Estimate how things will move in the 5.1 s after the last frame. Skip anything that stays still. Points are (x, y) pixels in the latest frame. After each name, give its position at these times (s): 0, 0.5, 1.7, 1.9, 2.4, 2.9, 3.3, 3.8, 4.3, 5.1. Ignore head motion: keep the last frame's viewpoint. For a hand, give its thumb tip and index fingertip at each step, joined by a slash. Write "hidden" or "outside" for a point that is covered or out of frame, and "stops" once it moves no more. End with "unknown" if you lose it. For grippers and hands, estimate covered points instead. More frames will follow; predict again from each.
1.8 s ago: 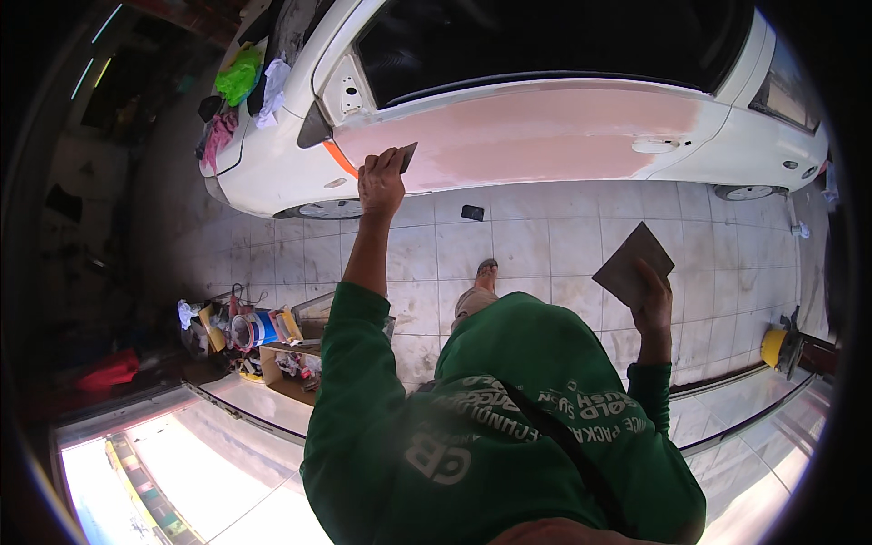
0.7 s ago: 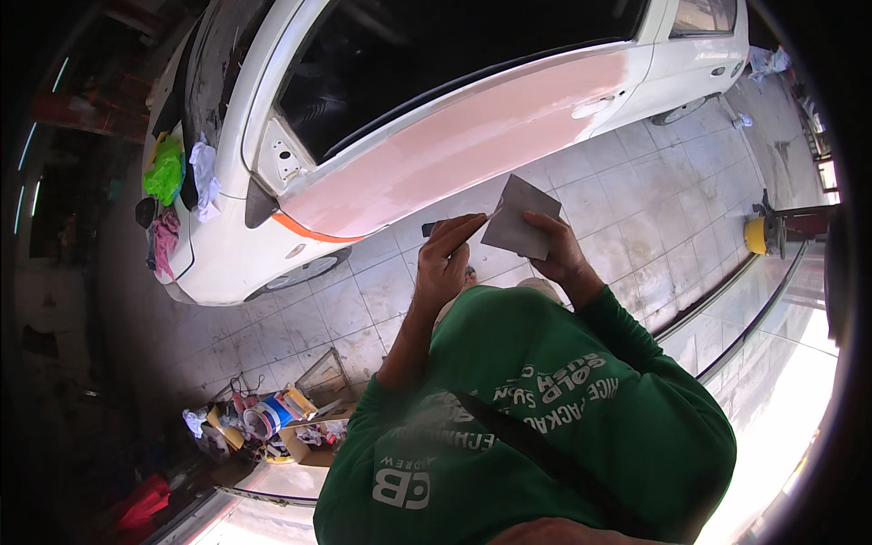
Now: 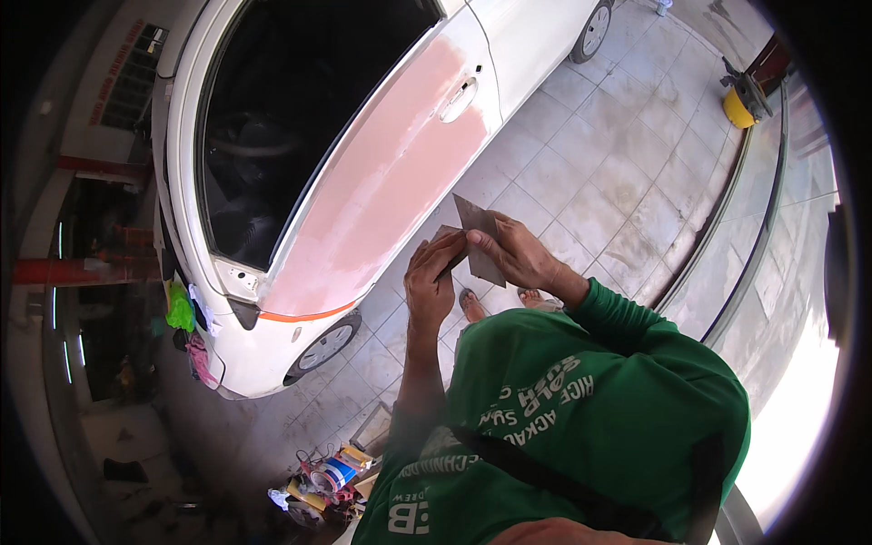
smaller metal putty spreader: (448, 245) (462, 286) (426, 441) (432, 455) (482, 453) (480, 480) (426, 478) (476, 506) (385, 481) (431, 413)
larger dark metal putty spreader: (481, 238) (509, 232) (442, 426) (468, 394) (514, 410) (517, 469) (457, 485) (531, 401) (483, 419) (458, 406)
left hand: (444, 264)/(463, 243) (462, 293)/(467, 260) (433, 450)/(436, 443) (426, 460)/(427, 451) (475, 460)/(478, 446) (501, 486)/(504, 486) (440, 480)/(440, 484) (486, 516)/(491, 524) (386, 481)/(384, 487) (431, 427)/(426, 413)
right hand: (477, 235)/(477, 233) (519, 227)/(503, 220) (436, 422)/(440, 410) (472, 394)/(465, 379) (533, 414)/(522, 380) (527, 493)/(535, 433) (456, 500)/(435, 462) (513, 397)/(476, 386) (479, 420)/(472, 398) (461, 405)/(460, 389)

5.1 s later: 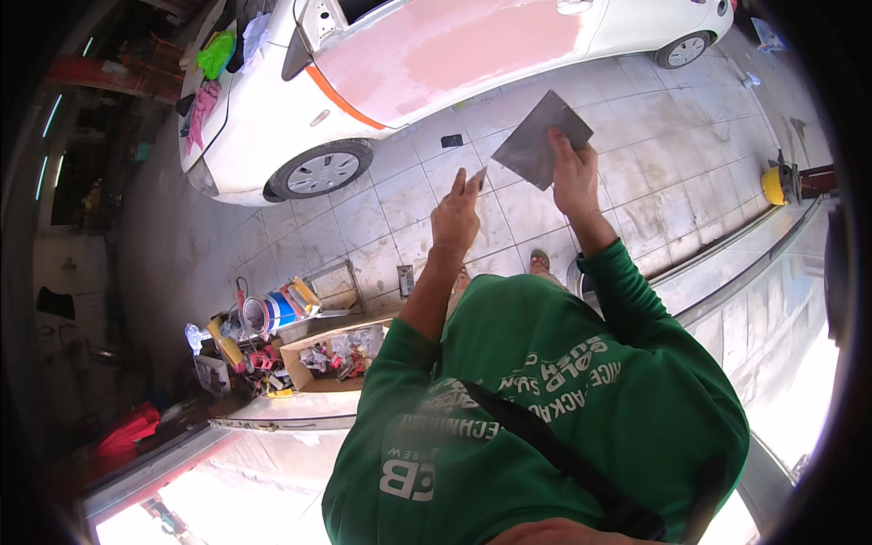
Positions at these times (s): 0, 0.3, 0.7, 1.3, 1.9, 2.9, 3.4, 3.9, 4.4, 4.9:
smaller metal putty spreader: (478, 180) (408, 185) (386, 146) (421, 147) (463, 247) (440, 136) (444, 158) (462, 232) (445, 199) (458, 168)
larger dark metal putty spreader: (542, 140) (579, 162) (499, 163) (493, 152) (470, 176) (551, 152) (529, 163) (496, 193) (514, 147) (505, 169)
left hand: (468, 200)/(473, 178) (399, 190)/(397, 180) (372, 163)/(369, 144) (439, 172)/(433, 154) (442, 204)/(450, 206) (478, 158)/(461, 124) (474, 181)/(467, 162) (486, 243)/(488, 206) (458, 218)/(457, 197) (458, 185)/(451, 168)
right hand: (556, 127)/(548, 127) (601, 144)/(584, 148) (502, 168)/(493, 161) (494, 153)/(485, 147) (475, 191)/(480, 185) (551, 154)/(535, 150) (528, 166)/(516, 160) (499, 203)/(487, 191) (520, 130)/(509, 138) (490, 159)/(479, 120)

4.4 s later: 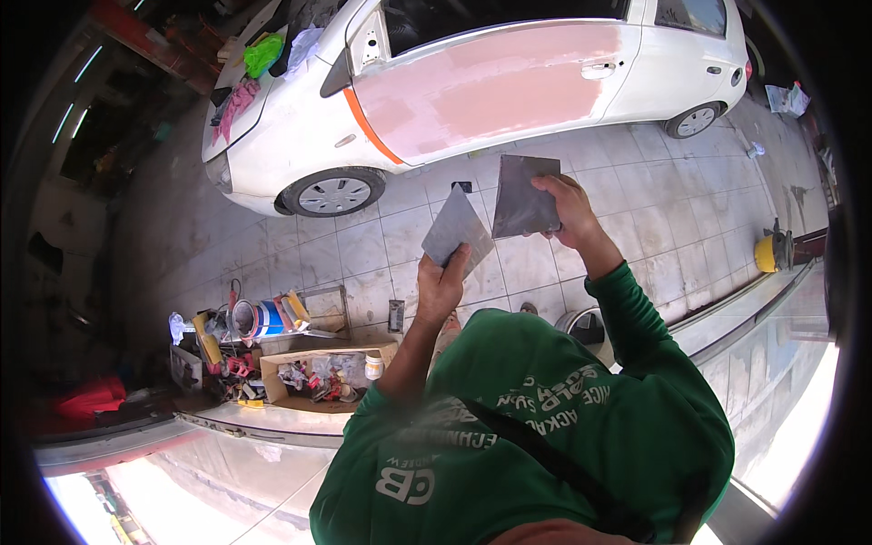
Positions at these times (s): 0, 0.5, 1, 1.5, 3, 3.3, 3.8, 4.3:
smaller metal putty spreader: (456, 234) (472, 208) (506, 169) (498, 155) (486, 145) (521, 178) (436, 209) (475, 264)
larger dark metal putty spreader: (526, 196) (514, 215) (526, 188) (522, 193) (512, 172) (534, 197) hidden hidden
left hand: (466, 254)/(468, 234) (469, 224)/(465, 208) (525, 192)/(510, 178) (515, 173)/(503, 167) (506, 169)/(497, 161) (518, 216)/(515, 204) (454, 226)/(453, 212) (472, 272)/(465, 262)
right hand: (533, 181)/(522, 188) (503, 204)/(497, 168) (551, 156)/(513, 143) (520, 197)/(520, 168) (523, 181)/(511, 152) (549, 160)/(513, 154) (487, 241)/(476, 231) (397, 355)/(385, 343)

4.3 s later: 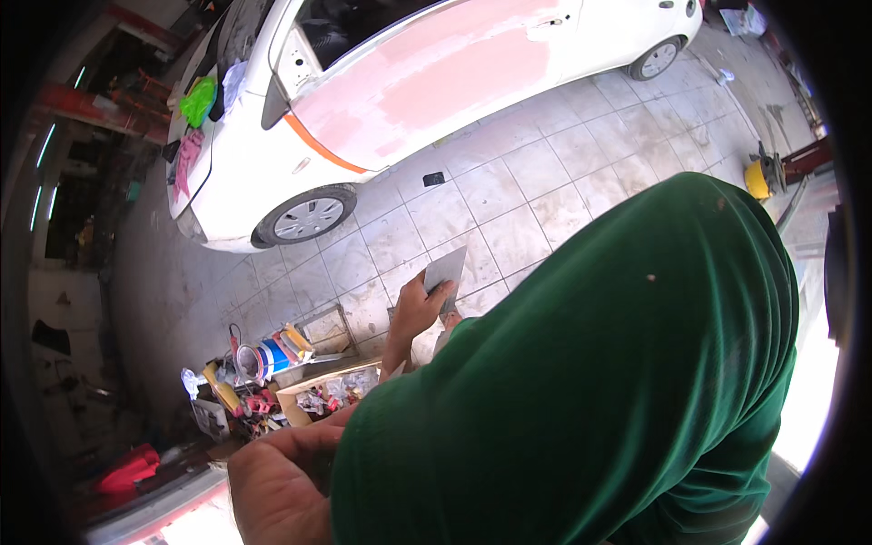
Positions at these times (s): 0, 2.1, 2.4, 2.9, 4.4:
smaller metal putty spreader: (446, 275) hidden (370, 245) (528, 244) (573, 179)
larger dark metal putty spreader: hidden (395, 292) (474, 280) (570, 255) (588, 179)
left hand: (444, 285)/(436, 275) (371, 297)/(374, 288) (349, 242)/(350, 233) (542, 264)/(542, 260) (382, 190)/(381, 194)
right hand: (364, 422)/(351, 411) (405, 281)/(395, 279) (487, 271)/(467, 274) (573, 256)/(564, 253) (581, 175)/(594, 184)

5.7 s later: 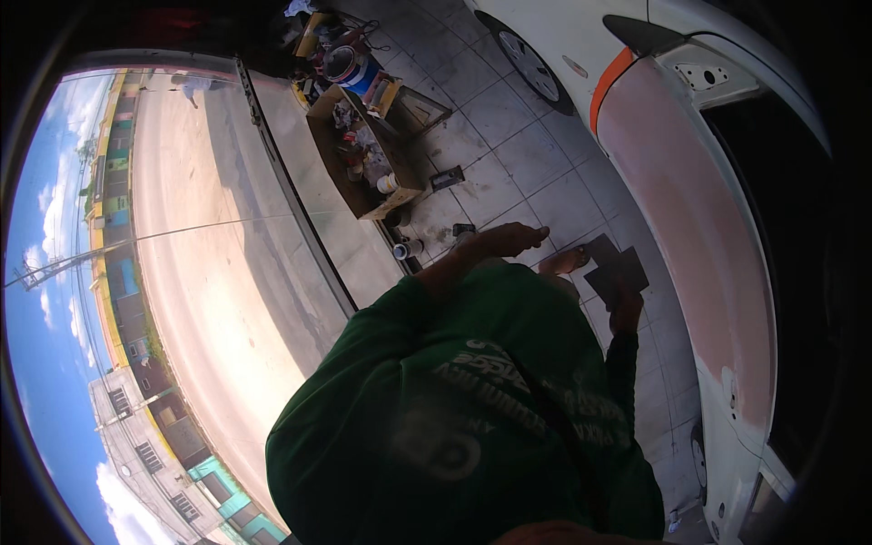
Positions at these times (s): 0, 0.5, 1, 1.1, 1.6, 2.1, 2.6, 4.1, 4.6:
smaller metal putty spreader: (604, 253) (355, 164) (280, 208) (295, 215) (354, 231) (314, 218) (333, 241) hidden hidden
larger dark metal putty spreader: (619, 277) (436, 188) (333, 178) (336, 181) (347, 170) (368, 200) (332, 183) (335, 237) (416, 226)
left hand: (545, 236)/(543, 238) (341, 178)/(368, 164) (293, 216)/(297, 202) (308, 222)/(316, 210) (321, 209)/(348, 191) (319, 218)/(313, 211) (257, 194)/(297, 163) (310, 180)/(325, 161) (374, 208)/(416, 212)
right hand: (613, 286)/(613, 283) (449, 213)/(432, 189) (334, 189)/(337, 168) (333, 187)/(341, 174) (343, 157)/(348, 159) (361, 183)/(362, 181) (339, 197)/(330, 189) (344, 223)/(321, 243) (417, 207)/(408, 216)

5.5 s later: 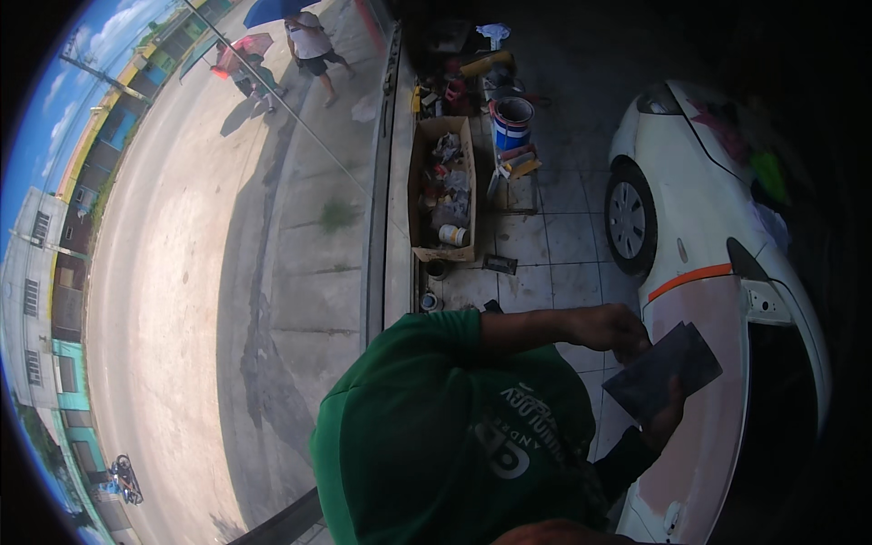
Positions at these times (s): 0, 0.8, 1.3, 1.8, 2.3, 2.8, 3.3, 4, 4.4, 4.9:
smaller metal putty spreader: (700, 360) (664, 320) (630, 289) (635, 308) (628, 326) (628, 333) (636, 337) (640, 315) (671, 318) (678, 321)
larger dark metal putty spreader: (655, 373) (636, 318) (674, 354) (655, 363) (651, 373) (648, 378) (647, 379) (668, 396) (674, 401) (660, 405)
left hand: (642, 344)/(644, 354) (628, 301)/(623, 294) (630, 281)/(636, 263) (633, 306)/(642, 293) (626, 322)/(636, 311) (623, 329)/(631, 314) (625, 331)/(635, 323) (640, 311)/(650, 295) (679, 301)/(684, 301) (686, 306)/(692, 308)
right hand: (676, 379)/(666, 359) (649, 317)/(649, 302) (704, 332)/(682, 301) (688, 341)/(665, 316) (692, 350)/(659, 333) (682, 350)/(660, 336) (678, 361)/(672, 338) (700, 380)/(703, 355) (706, 386)/(713, 329) (702, 398)/(705, 348)

